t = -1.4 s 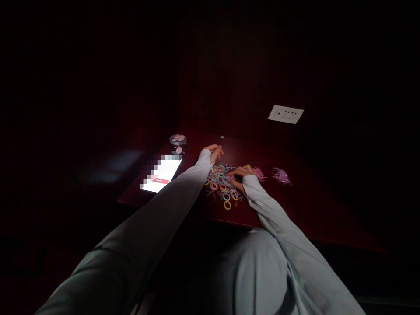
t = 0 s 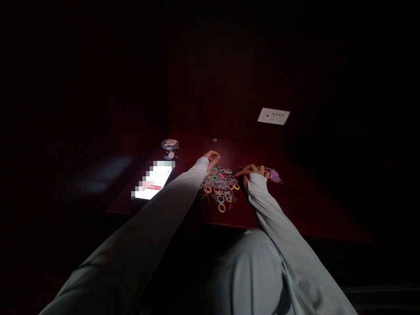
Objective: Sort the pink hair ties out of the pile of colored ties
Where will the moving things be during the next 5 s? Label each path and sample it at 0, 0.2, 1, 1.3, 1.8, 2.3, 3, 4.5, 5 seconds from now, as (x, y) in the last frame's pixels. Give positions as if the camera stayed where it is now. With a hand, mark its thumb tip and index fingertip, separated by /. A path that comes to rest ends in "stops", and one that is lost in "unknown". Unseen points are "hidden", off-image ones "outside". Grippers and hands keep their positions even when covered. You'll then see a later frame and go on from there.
small purple hair tie: hidden hidden hidden hidden hidden hidden (236, 170) (289, 177) (269, 170)
left hand: (218, 157)/(217, 156) (216, 155)/(217, 155) (220, 154)/(218, 157) (224, 160)/(222, 160) (223, 176)/(231, 176) (219, 174)/(223, 176) (230, 172)/(227, 176) (218, 165)/(219, 167) (216, 164)/(218, 166)
right hand: (243, 173)/(236, 175) (241, 174)/(233, 173) (237, 178)/(230, 177) (232, 180)/(229, 179) (230, 180)/(232, 181) (228, 177)/(231, 182) (238, 168)/(234, 173) (292, 174)/(292, 179) (275, 171)/(272, 173)

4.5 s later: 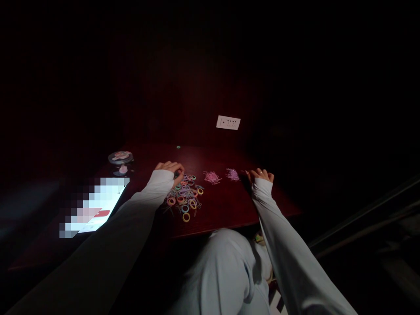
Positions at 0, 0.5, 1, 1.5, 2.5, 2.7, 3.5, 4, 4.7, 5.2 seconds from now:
small purple hair tie: (244, 173) (228, 170) hidden hidden hidden hidden hidden hidden hidden hidden
left hand: (180, 173)/(181, 174) (178, 172)/(180, 173) (184, 183)/(187, 184) (177, 173)/(180, 176) (181, 178)/(185, 177) (181, 178)/(184, 177) (184, 171)/(184, 176) (177, 168)/(175, 175) (180, 173)/(180, 172) (179, 173)/(181, 172)
right hand: (246, 170)/(247, 175) (233, 170)/(232, 172) (198, 173)/(195, 172) (194, 180)/(191, 177) (192, 174)/(189, 173) (186, 178)/(186, 178) (189, 172)/(191, 179) (189, 177)/(189, 179) (189, 181)/(187, 181) (188, 182)/(188, 181)

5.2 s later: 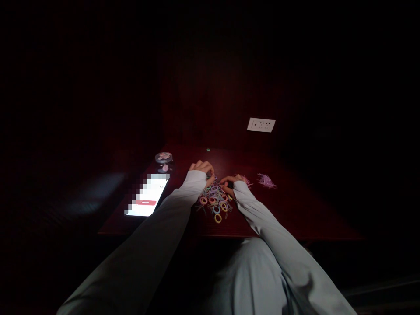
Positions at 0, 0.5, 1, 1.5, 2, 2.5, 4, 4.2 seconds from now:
small pink hair tie: hidden hidden hidden (222, 179) (222, 176) (222, 177) (244, 181) hidden
right hand: (218, 184)/(218, 184) (218, 184)/(218, 186) (219, 182)/(219, 184) (220, 178)/(221, 181) (224, 175)/(221, 178) (223, 176)/(222, 179) (246, 176)/(246, 179) (248, 175)/(247, 175)

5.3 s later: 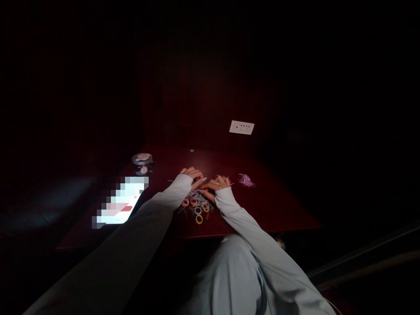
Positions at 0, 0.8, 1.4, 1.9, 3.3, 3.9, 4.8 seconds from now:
small purple hair tie: (199, 188) (234, 171) (249, 179) hidden hidden hidden hidden
left hand: (204, 179)/(200, 183) (201, 174)/(198, 179) (191, 162)/(191, 172) (195, 167)/(194, 173) (195, 185)/(195, 183) (202, 186)/(199, 187) (201, 181)/(199, 183)
right hand: (198, 189)/(199, 189) (233, 173)/(232, 177) (249, 177)/(250, 183) (244, 172)/(244, 179) (202, 188)/(203, 188) (203, 189)/(203, 189) (203, 185)/(206, 188)

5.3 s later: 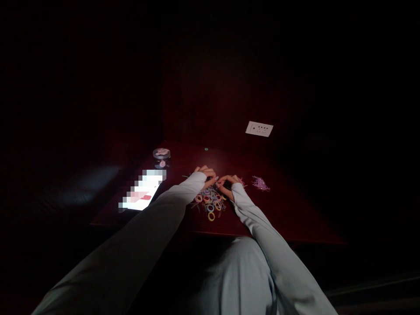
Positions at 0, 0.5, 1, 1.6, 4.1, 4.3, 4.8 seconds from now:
small pink hair tie: (217, 182) (219, 182) (249, 177) (243, 183) hidden hidden hidden
right hand: (214, 183)/(216, 185) (218, 181)/(216, 185) (250, 175)/(249, 178) (246, 180)/(244, 183) (221, 174)/(219, 172) (218, 182)/(216, 182) (214, 185)/(214, 186)

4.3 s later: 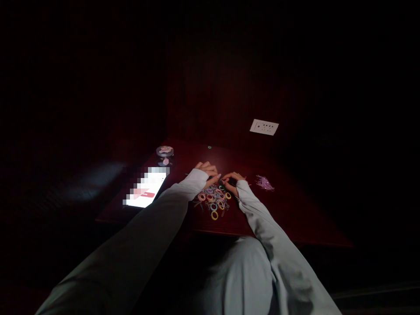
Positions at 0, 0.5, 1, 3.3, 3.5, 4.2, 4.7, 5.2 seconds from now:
left hand: (219, 175)/(216, 182) (220, 176)/(212, 186) (217, 173)/(209, 183) (208, 161)/(209, 167) (210, 160)/(215, 172) (205, 151)/(212, 165) (210, 160)/(213, 171) (214, 165)/(216, 173)
right hand: (221, 181)/(220, 181) (217, 184)/(217, 185) (217, 187)/(217, 187) (229, 177)/(229, 188) (226, 179)/(222, 186) (202, 200)/(203, 180) (233, 175)/(230, 181) (221, 180)/(223, 183)

